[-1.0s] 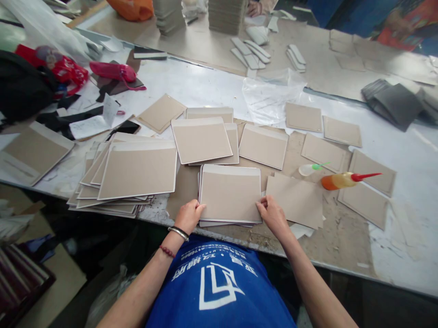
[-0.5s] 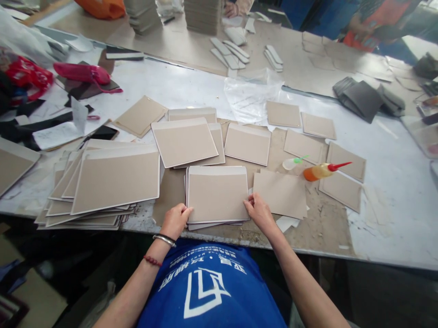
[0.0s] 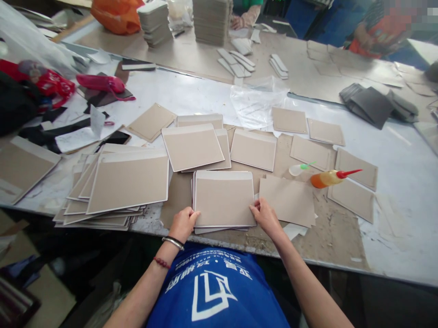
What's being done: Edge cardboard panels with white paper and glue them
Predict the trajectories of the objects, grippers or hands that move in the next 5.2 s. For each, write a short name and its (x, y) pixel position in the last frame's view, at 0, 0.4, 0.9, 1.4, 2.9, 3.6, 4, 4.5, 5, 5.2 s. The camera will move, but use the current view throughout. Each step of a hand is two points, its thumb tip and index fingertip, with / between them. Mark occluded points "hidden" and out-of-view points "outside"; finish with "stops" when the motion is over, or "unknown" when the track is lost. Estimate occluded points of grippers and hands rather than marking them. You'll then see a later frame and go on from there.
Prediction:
left hand: (199, 212)/(195, 220) (199, 212)/(194, 220) (198, 212)/(192, 218) (199, 212)/(193, 217) (201, 226)/(199, 204) stops

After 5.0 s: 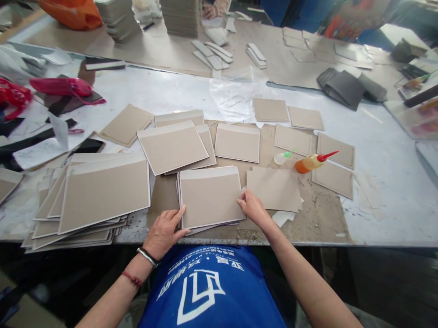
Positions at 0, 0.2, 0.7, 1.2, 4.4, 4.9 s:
white-edged cardboard panel: (237, 143) (237, 143) (237, 143) (237, 143) (241, 141) (327, 149)
left hand: (188, 228)/(185, 208) (187, 227)/(185, 208) (198, 225)/(196, 205) (207, 210)/(203, 201) unknown
right hand: (240, 201)/(242, 199) (240, 201)/(242, 199) (240, 201)/(242, 199) (240, 201)/(242, 200) (255, 152)/(261, 151) (345, 173)/(347, 172)

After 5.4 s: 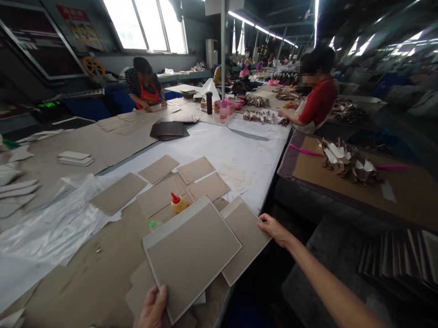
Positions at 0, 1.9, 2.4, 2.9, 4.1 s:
white-edged cardboard panel: (245, 235) hidden hidden (235, 275) (235, 275)
plain brown cardboard sheet: (209, 188) hidden (216, 185) outside outside

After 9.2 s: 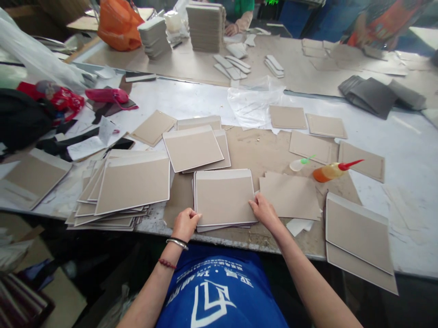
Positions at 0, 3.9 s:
plain brown cardboard sheet: (225, 200) (402, 215)
white panel with rounded corners: (225, 197) (388, 213)
right hand: (251, 202)/(253, 203) (404, 212)/(401, 211)

